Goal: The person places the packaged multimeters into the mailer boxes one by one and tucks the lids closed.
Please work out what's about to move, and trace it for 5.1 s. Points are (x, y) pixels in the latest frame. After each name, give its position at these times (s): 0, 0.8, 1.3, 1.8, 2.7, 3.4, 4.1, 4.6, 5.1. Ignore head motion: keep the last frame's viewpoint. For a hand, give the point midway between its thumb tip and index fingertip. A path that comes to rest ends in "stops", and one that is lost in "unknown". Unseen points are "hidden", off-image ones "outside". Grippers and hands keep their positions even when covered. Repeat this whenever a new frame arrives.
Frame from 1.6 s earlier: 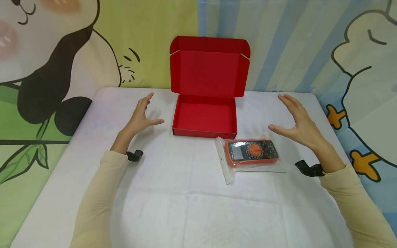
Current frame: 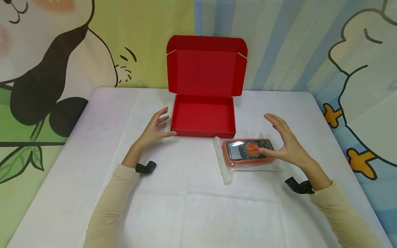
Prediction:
orange multimeter in plastic bag: (249, 152) (249, 152) (248, 152) (247, 152) (246, 152) (247, 152) (247, 149) (247, 146) (247, 141)

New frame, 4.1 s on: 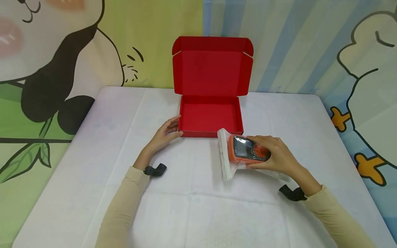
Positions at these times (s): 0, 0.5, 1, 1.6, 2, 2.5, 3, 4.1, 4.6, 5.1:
orange multimeter in plastic bag: (253, 151) (253, 148) (253, 143) (250, 138) (246, 134) (241, 128) (237, 125) (229, 120) (225, 116) (220, 114)
right hand: (248, 153) (249, 151) (249, 145) (246, 140) (243, 135) (238, 130) (234, 126) (227, 120) (222, 117) (217, 114)

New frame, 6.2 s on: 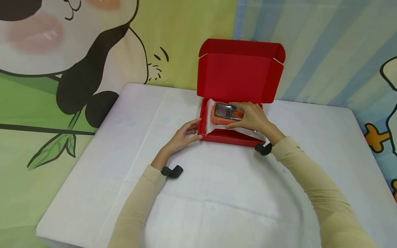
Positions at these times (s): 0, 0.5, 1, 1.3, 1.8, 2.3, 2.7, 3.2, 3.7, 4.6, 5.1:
left hand: (199, 128) (200, 128) (200, 129) (200, 129) (200, 129) (199, 127) (197, 119) (196, 89) (195, 76) (203, 73) (205, 75)
right hand: (227, 116) (224, 118) (223, 120) (223, 119) (224, 119) (226, 120) (232, 112) (252, 91) (278, 68) (282, 69) (277, 71)

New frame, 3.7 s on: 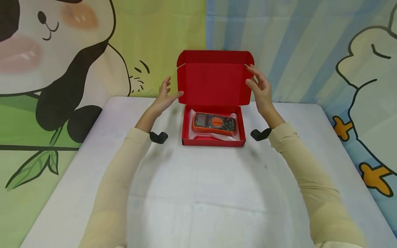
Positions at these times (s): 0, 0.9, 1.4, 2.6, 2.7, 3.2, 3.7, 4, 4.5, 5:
red cardboard mailer box: (214, 101) (214, 102) (214, 102) (214, 103) (214, 104) (215, 106) (215, 108) (214, 109) stops
left hand: (174, 84) (182, 81) (183, 83) (179, 85) (178, 84) (174, 82) (173, 80) (174, 82) (174, 86) (175, 86)
right hand: (247, 73) (251, 74) (248, 76) (253, 76) (252, 77) (253, 76) (252, 77) (253, 78) (253, 80) (252, 82)

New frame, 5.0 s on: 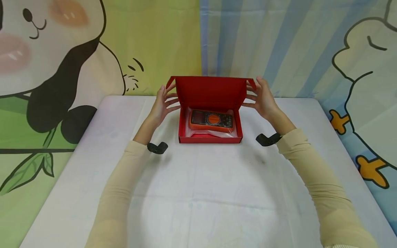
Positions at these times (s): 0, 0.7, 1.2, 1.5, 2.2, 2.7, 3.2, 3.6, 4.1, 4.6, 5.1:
red cardboard mailer box: (211, 109) (211, 114) (211, 117) (211, 119) stops
left hand: (170, 84) (169, 90) (170, 96) (170, 97) (172, 103) (171, 105) (172, 110) (173, 114) (173, 119) (174, 123) (175, 128)
right hand: (248, 78) (246, 86) (244, 91) (244, 93) (244, 101) (245, 106) (244, 111) (244, 114) (245, 119) (244, 125) (245, 128)

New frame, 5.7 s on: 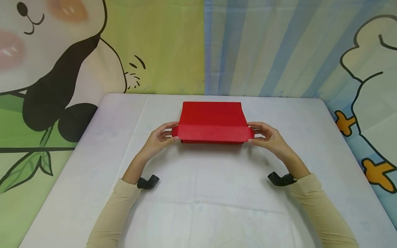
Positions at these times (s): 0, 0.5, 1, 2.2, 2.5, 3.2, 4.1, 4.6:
left hand: (177, 131) (177, 133) (177, 136) (178, 140) (178, 140) (178, 140) (180, 144) (180, 144)
right hand: (247, 132) (247, 134) (246, 135) (244, 139) (244, 139) (242, 141) (242, 145) (242, 145)

